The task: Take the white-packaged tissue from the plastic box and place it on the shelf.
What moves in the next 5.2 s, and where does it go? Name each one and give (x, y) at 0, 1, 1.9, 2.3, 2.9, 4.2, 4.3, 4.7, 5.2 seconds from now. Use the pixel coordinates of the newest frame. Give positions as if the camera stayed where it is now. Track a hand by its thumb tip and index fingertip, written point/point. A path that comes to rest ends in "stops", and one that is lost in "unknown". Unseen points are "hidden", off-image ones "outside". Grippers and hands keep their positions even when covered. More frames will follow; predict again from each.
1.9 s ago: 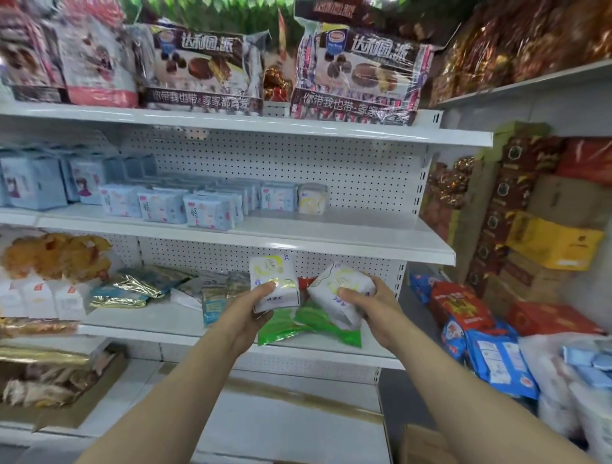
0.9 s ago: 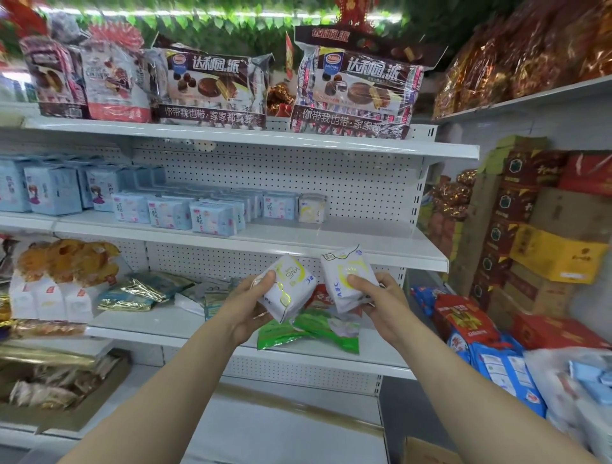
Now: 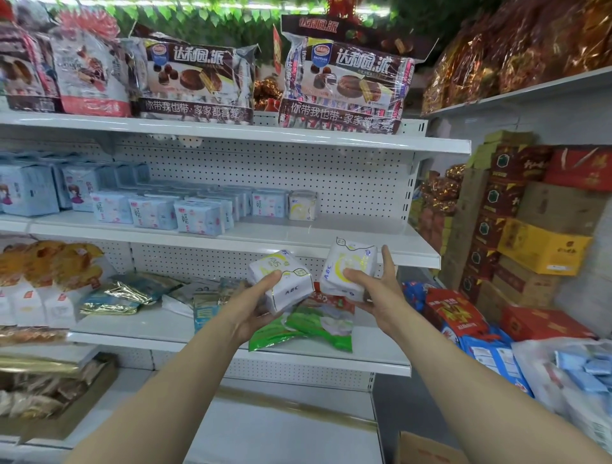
white ABC tissue pack: (281, 281) (270, 285) (284, 234) (291, 216) (299, 217) (281, 208) stops
white ABC tissue pack: (348, 270) (343, 272) (342, 216) (338, 200) (340, 208) (310, 216) (302, 219) (299, 222) (296, 220)
left hand: (282, 276)/(274, 275) (283, 286)/(273, 288) (286, 232)/(279, 229) (290, 217)/(287, 211) (301, 217)/(295, 199) (299, 191)/(297, 190) (296, 205)/(295, 199) (291, 220)/(293, 203) (289, 217)/(285, 196)
right hand: (344, 273)/(377, 246) (340, 274)/(344, 272) (337, 216)/(360, 211) (329, 204)/(354, 191) (331, 212)/(349, 201) (310, 220)/(322, 203) (304, 222)/(315, 206) (297, 226)/(310, 207) (303, 217)/(318, 197)

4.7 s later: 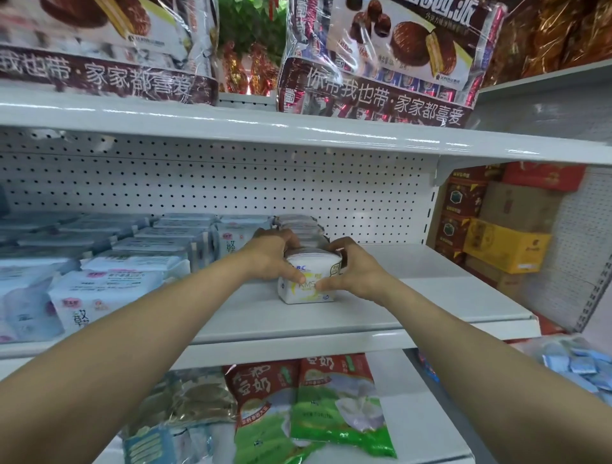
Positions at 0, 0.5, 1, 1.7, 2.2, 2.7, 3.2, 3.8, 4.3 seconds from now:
left hand: (304, 280)/(298, 247) (305, 280)/(287, 238) (280, 317)/(239, 255) outside outside outside outside outside outside
right hand: (316, 290)/(328, 252) (329, 276)/(343, 236) (359, 312)/(353, 241) outside/(187, 350) outside/(16, 432) outside outside outside outside

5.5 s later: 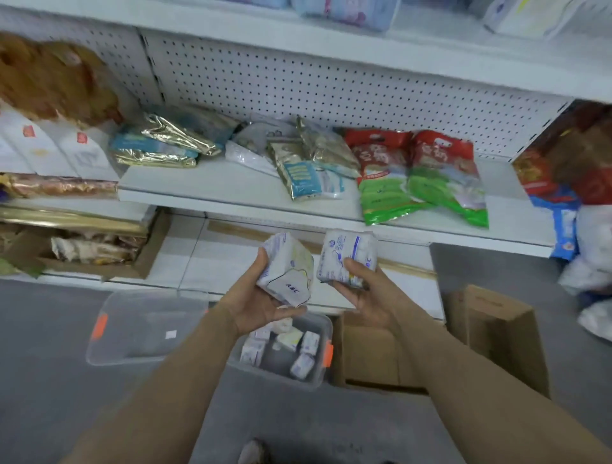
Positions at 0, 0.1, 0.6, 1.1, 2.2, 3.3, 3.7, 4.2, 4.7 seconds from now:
white ABC tissue pack: (287, 269) (310, 255) (549, 223) outside outside outside outside outside outside
white ABC tissue pack: (347, 256) (376, 244) outside outside outside outside outside outside outside
left hand: (269, 248)/(299, 267) (302, 242)/(320, 253) outside/(534, 221) outside outside outside outside outside outside
right hand: (344, 262)/(342, 254) (377, 248)/(368, 243) outside/(586, 194) outside outside outside outside outside outside

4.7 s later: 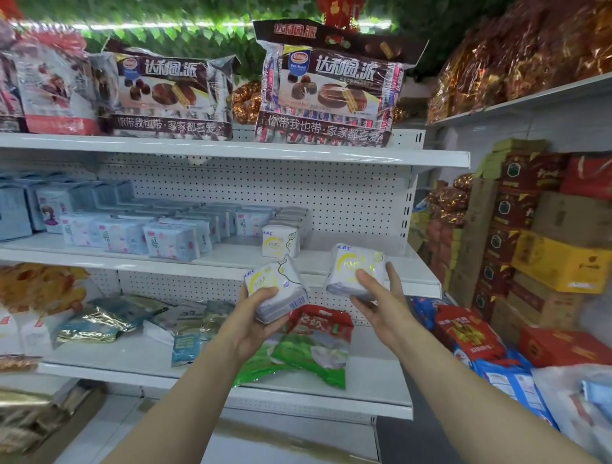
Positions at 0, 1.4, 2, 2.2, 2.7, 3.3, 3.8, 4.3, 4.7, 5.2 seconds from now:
white ABC tissue pack: (275, 289) (315, 236) (340, 221) (339, 221) (334, 217) (330, 226) (331, 223) (327, 223) (326, 213) (326, 213)
white ABC tissue pack: (358, 272) (369, 220) (385, 201) (382, 202) (376, 206) (374, 213) (367, 217) (353, 222) (331, 227) (326, 228)
left hand: (279, 294)/(269, 282) (313, 232)/(311, 232) (343, 217)/(334, 210) (343, 216)/(334, 209) (334, 216)/(330, 209) (331, 226)/(329, 215) (331, 226)/(325, 212) (326, 217)/(321, 203) (312, 204)/(304, 194) (314, 207)/(307, 198)
right hand: (356, 275)/(379, 261) (362, 224)/(377, 224) (381, 202)/(391, 204) (381, 204)/(388, 202) (376, 209)/(386, 203) (376, 218)/(381, 210) (369, 220)/(374, 211) (357, 223)/(363, 213) (335, 230)/(340, 217) (327, 229)/(333, 218)

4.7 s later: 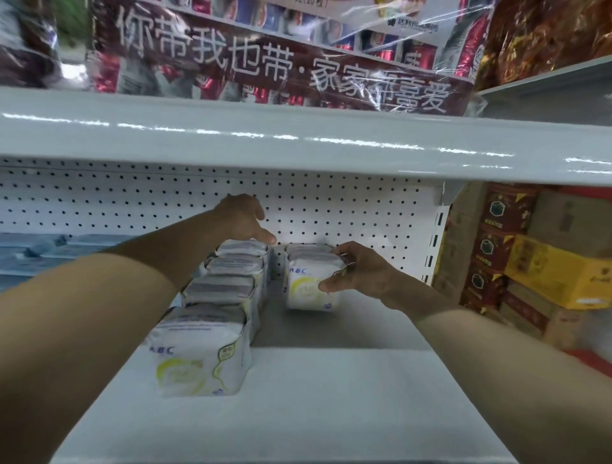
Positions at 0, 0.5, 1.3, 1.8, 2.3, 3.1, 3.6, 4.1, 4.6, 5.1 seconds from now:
white ABC tissue pack: (314, 282) (305, 288) (297, 287) stops
left hand: (276, 239)/(261, 217) (280, 246)/(266, 226) (273, 251)/(258, 226) (221, 270)/(227, 225) (38, 383)/(45, 314) unknown
right hand: (323, 292)/(329, 261) (309, 297)/(317, 264) (304, 296)/(316, 258) (289, 283)/(298, 229) (141, 372)/(209, 278) unknown

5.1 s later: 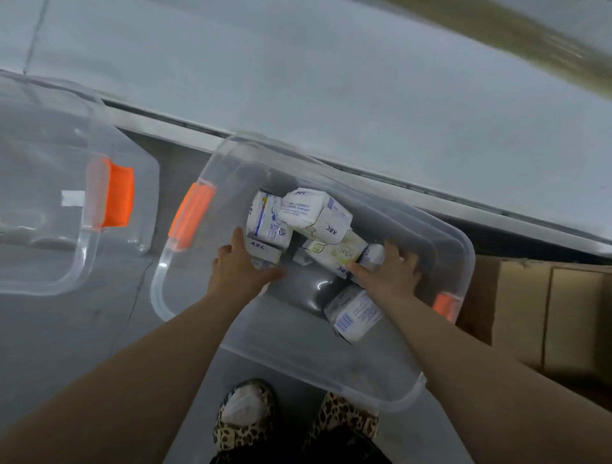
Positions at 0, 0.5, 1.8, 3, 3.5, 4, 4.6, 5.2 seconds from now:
white ABC tissue pack: (371, 260) (379, 271) hidden hidden hidden hidden hidden hidden
right hand: (350, 264)/(386, 242) (372, 288)/(410, 264) unknown

